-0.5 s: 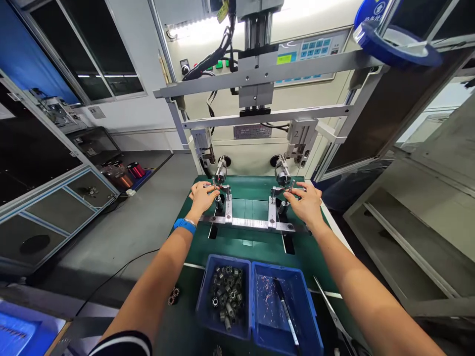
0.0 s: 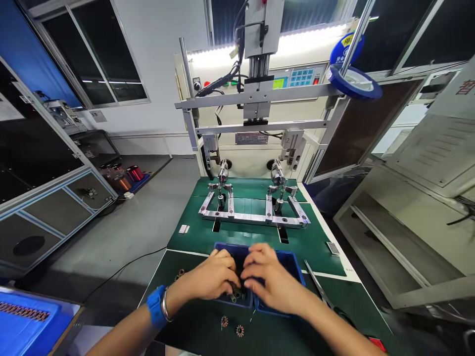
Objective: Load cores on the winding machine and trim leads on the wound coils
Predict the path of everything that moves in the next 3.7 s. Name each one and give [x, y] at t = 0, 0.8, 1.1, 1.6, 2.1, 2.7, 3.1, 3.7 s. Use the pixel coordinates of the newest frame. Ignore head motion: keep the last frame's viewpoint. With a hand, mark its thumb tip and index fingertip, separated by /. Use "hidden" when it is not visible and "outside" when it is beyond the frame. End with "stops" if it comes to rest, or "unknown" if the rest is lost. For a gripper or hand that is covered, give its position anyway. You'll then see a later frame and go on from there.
small grey sleeve: hidden hidden hidden [234, 250] [217, 175] [220, 186] stops
small grey sleeve: hidden [251, 283] [257, 279] [263, 274] [263, 268] [282, 232] [289, 176] [282, 186]
left hand: [232, 286]/[236, 288] [228, 281]/[233, 287] [229, 280]/[231, 289] [236, 244]/[236, 246] [218, 173]/[216, 174] [222, 182]/[219, 183] stops
right hand: [248, 278]/[242, 277] [253, 281]/[244, 279] [260, 279]/[250, 277] [265, 271]/[255, 271] [266, 265]/[256, 266] [285, 227]/[277, 229] [287, 174]/[291, 177] [280, 188]/[284, 190]

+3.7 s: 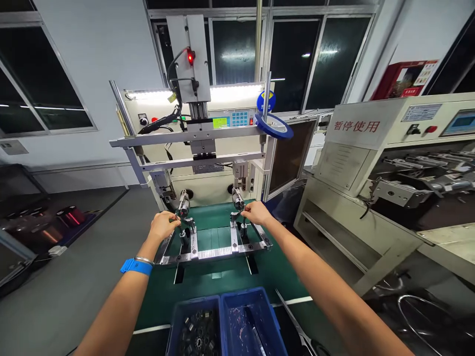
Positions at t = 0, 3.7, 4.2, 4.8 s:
right hand: [240, 213]/[245, 214] outside outside outside

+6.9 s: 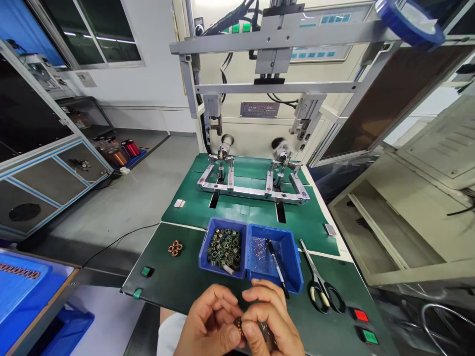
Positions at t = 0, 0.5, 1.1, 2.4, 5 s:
copper wound coil: [240, 325] [239, 336] [243, 336] hidden hidden
left hand: [236, 332]/[234, 305] [235, 321]/[236, 318] [241, 329]/[254, 330] [261, 317]/[260, 333] [176, 267]/[178, 272]
right hand: [247, 321]/[241, 323] [244, 330]/[238, 327] [246, 319]/[241, 323] [268, 302]/[265, 301] unknown

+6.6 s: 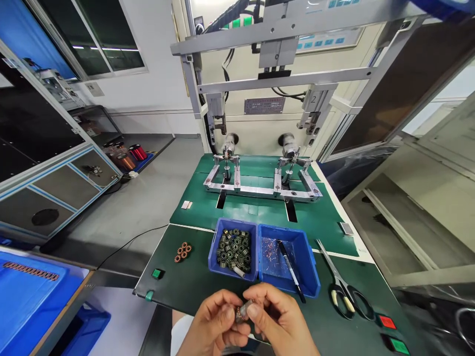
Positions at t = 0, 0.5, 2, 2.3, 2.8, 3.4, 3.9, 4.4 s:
copper wound coil: [177, 259] [177, 259] [177, 259] [177, 259] [175, 258] [162, 278] [184, 262] [185, 261]
copper wound coil: [239, 315] [239, 317] [231, 303] [196, 293] [163, 291] [166, 295] [150, 297] [180, 303]
small grey sleeve: [246, 309] [243, 303] hidden [223, 267] hidden hidden hidden hidden
left hand: [235, 307]/[240, 304] [235, 300]/[243, 307] [227, 315]/[229, 309] [191, 297]/[195, 294] [155, 291]/[160, 288] [145, 295]/[164, 280] [134, 300]/[144, 295] [154, 309]/[167, 299]

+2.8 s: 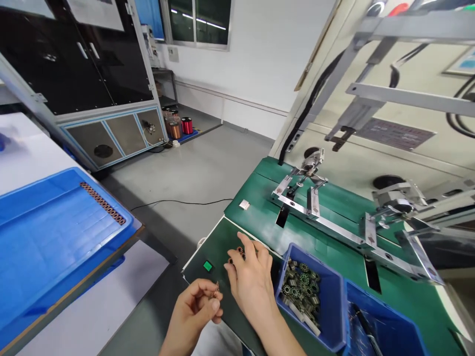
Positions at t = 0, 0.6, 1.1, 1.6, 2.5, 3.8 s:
copper wound coil: [231, 261] [232, 288] [237, 269] stops
copper wound coil: [215, 293] [221, 302] [205, 294] [251, 333] outside outside
left hand: [219, 297]/[216, 289] [217, 302]/[227, 286] [203, 298]/[202, 291] [245, 341]/[242, 322] outside outside
right hand: [234, 261]/[229, 255] [239, 275]/[237, 289] [243, 261]/[238, 269] [252, 341]/[246, 326] outside outside

